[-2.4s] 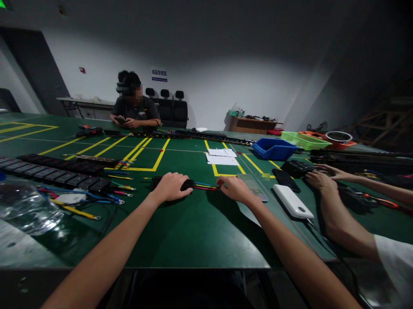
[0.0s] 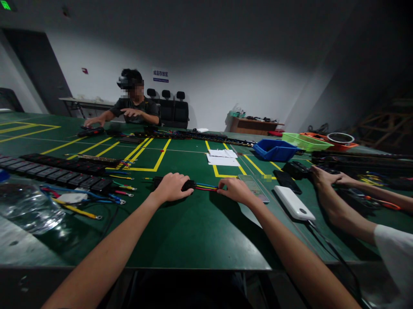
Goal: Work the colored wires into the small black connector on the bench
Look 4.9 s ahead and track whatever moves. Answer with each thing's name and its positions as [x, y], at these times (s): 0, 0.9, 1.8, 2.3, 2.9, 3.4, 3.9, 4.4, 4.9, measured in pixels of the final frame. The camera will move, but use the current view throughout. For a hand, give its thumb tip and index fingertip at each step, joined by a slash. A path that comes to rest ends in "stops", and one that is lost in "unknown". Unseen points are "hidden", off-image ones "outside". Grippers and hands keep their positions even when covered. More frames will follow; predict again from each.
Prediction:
right hand: [219, 190]/[220, 190] [221, 188]/[219, 187] [220, 189]/[217, 185] [219, 186]/[219, 188] [220, 184]/[220, 186] [219, 184]/[220, 186] [221, 182]/[218, 179] stops

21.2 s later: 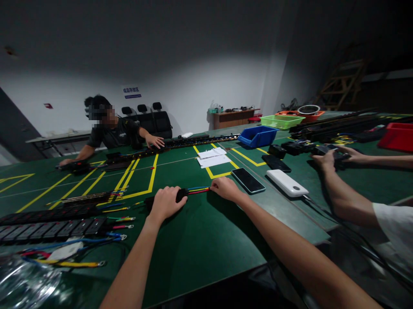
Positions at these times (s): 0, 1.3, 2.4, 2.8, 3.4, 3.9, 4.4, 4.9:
right hand: [212, 188]/[213, 189] [212, 188]/[213, 188] [213, 190]/[212, 191] [213, 193]/[212, 194] [214, 186]/[212, 184] [215, 189]/[210, 189] [214, 189]/[210, 186] [215, 187]/[210, 182]

